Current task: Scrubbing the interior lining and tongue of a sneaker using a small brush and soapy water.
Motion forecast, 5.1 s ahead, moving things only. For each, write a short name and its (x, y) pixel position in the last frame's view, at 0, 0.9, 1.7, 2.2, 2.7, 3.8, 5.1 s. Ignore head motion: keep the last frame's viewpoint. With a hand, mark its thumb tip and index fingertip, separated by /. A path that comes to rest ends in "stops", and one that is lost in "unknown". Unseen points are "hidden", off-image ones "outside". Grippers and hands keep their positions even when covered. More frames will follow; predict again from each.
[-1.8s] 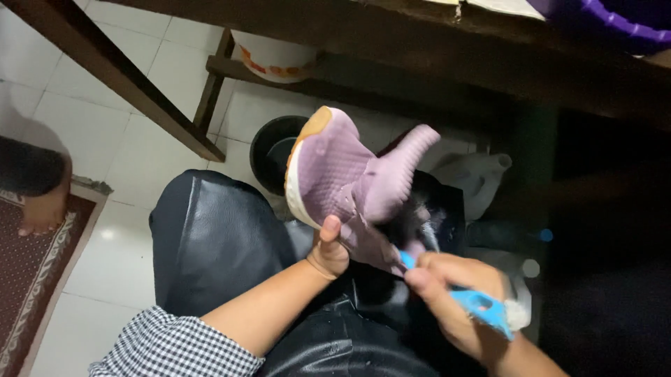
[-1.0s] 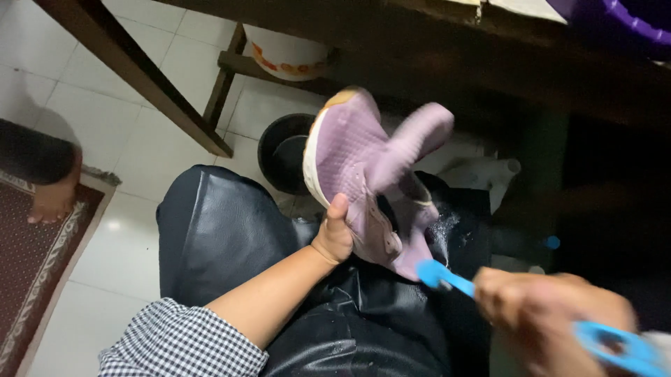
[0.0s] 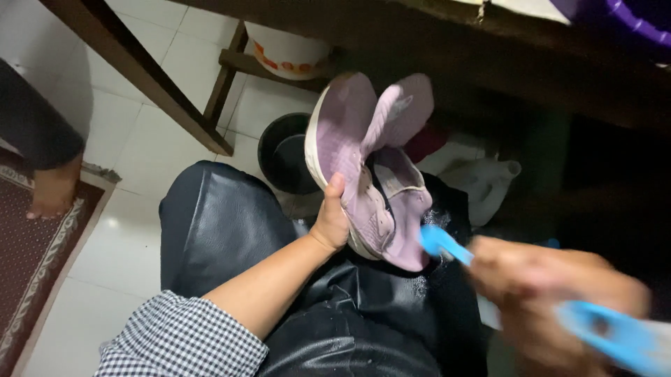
pink sneaker: (369, 178) (377, 173) (372, 184) (334, 189) (417, 293) (535, 187) (566, 138)
blue long-handled brush: (524, 288) (533, 307) (467, 290) (531, 304) (594, 319) hidden hidden
left hand: (335, 173)/(368, 168) (344, 173)/(371, 178) (347, 202)/(365, 182) (302, 236)/(332, 220) (338, 221)/(352, 189) (586, 125)/(466, 138) outside/(487, 102)
right hand: (488, 262)/(491, 302) (512, 302)/(510, 329) (431, 267)/(440, 299) (478, 288)/(516, 302) (546, 289)/(558, 311) unknown

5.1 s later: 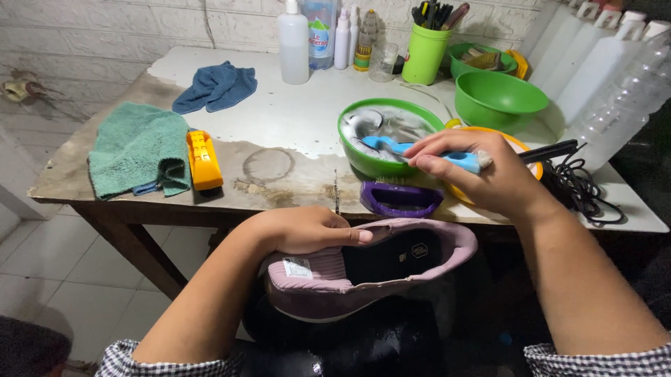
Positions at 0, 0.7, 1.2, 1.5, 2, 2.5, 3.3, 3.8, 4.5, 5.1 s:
pink sneaker: (365, 267) (371, 325) (376, 355) (377, 357) (374, 350) (367, 346) (368, 346) (367, 349) (365, 350) (361, 353)
blue long-handled brush: (425, 153) (510, 184) (456, 365) (445, 365) (453, 345) (455, 341) (400, 375) outside outside outside
left hand: (370, 236)/(343, 256) (361, 326)/(365, 290) (371, 368)/(363, 341) (374, 359)/(362, 346) (359, 346)/(358, 327) (347, 332)/(352, 329) (351, 341)/(354, 331) (347, 335)/(346, 336) (346, 330)/(338, 349) (340, 328)/(333, 349)
right hand: (427, 162)/(414, 159) (589, 223)/(574, 219) (475, 348)/(475, 369) (483, 337)/(482, 366) (475, 318)/(477, 347) (485, 316)/(474, 344) outside outside outside outside

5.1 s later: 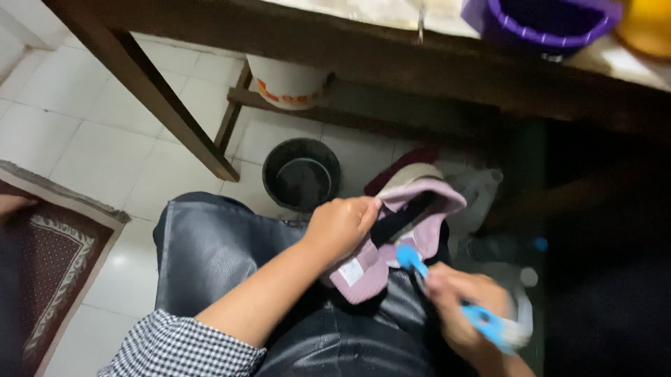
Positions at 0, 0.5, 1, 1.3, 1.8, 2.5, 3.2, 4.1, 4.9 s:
pink sneaker: (396, 228) (449, 138) (445, 130) (445, 131) (462, 130) (418, 197) (408, 233) (407, 229) (397, 225)
blue long-handled brush: (451, 295) outside outside outside outside outside (499, 256) (466, 250) (461, 236)
left hand: (377, 200)/(365, 220) (464, 65)/(391, 90) (461, 56)/(395, 79) (454, 62)/(400, 99) (482, 59)/(412, 66) (418, 158)/(385, 184) (393, 224)/(397, 210) (386, 220)/(396, 201) (378, 212)/(383, 206)
right hand: (448, 275)/(456, 305) outside outside outside outside outside (515, 243)/(521, 237) (510, 221)/(497, 222) (497, 207)/(489, 210)

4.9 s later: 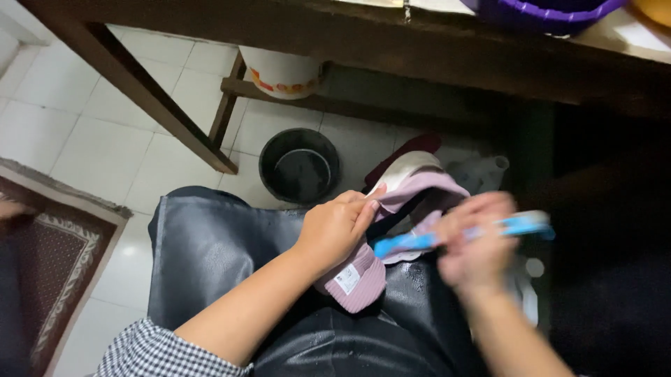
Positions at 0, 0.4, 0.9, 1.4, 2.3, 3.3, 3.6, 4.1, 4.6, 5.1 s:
blue long-handled brush: (459, 234) (433, 283) (423, 278) (429, 284) (439, 275) (437, 304) (433, 287) (430, 275) (431, 288) (427, 302)
left hand: (372, 209)/(379, 202) (373, 205)/(380, 198) (381, 202)/(377, 204) (376, 202)/(383, 185) stops
right hand: (498, 203)/(489, 206) (430, 311)/(414, 305) (394, 308)/(416, 304) (408, 295)/(427, 307) (438, 291)/(437, 304) (413, 314)/(427, 316) (414, 312)/(417, 316) (421, 297)/(417, 303) (426, 301)/(424, 306) (403, 312)/(421, 317)

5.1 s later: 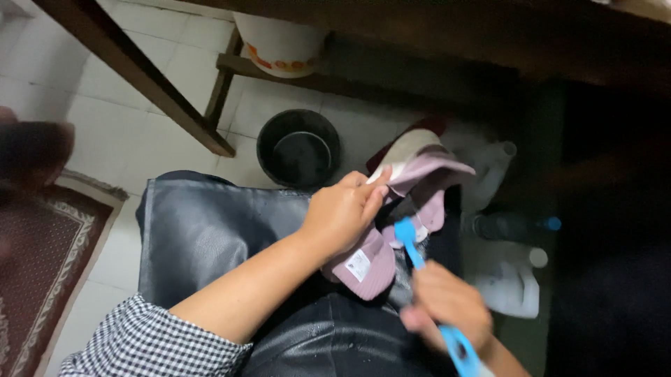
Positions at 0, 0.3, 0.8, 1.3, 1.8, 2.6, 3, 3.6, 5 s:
blue long-handled brush: (432, 295) (451, 298) (448, 281) (447, 269) (438, 269) (476, 217) (500, 199) (517, 206) (534, 167)
left hand: (381, 189)/(389, 169) (381, 189)/(388, 169) (377, 188)/(384, 168) (377, 188)/(385, 169) (377, 187)/(386, 169) (380, 190)/(387, 176) (383, 190)/(389, 181) (383, 188)/(390, 179) (381, 180)/(385, 193)
right hand: (406, 306)/(424, 309) (435, 322)/(440, 322) (442, 310)/(444, 317) (436, 294)/(438, 303) (426, 293)/(426, 298) (509, 180)/(483, 214) (507, 165)/(484, 193) (529, 198)/(511, 212) (565, 136)/(514, 163)

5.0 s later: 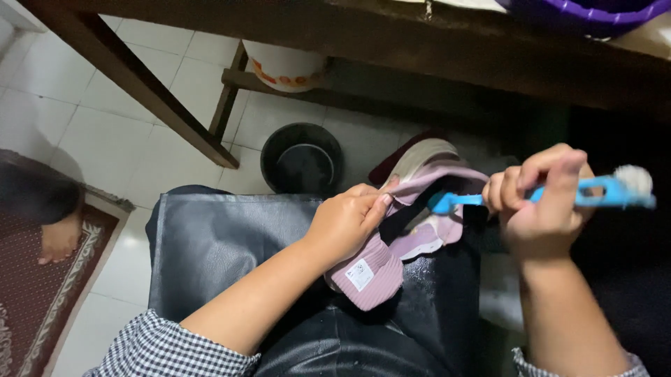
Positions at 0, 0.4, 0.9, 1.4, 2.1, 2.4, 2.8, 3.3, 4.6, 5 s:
pink sneaker: (404, 220) (404, 219) (401, 221) (396, 225) (404, 219) (405, 219) (401, 222) (441, 137) (448, 197) (422, 224)
blue long-handled brush: (537, 196) (524, 211) (516, 293) (467, 300) (501, 296) (492, 289) (581, 290) hidden outside outside
left hand: (385, 201)/(389, 212) (385, 196)/(384, 213) (383, 194)/(374, 218) (376, 195)/(366, 217) (382, 197)/(386, 201) (384, 196)/(393, 182) (391, 186)/(372, 210) (435, 25)/(405, 102) (474, 129)/(434, 164) (420, 182)/(420, 162)
right hand: (566, 168)/(517, 190) (575, 184)/(515, 204) (550, 327)/(496, 301) (445, 288)/(470, 307) (477, 273)/(479, 305) (467, 265)/(466, 296) (584, 304)/(545, 306) unknown

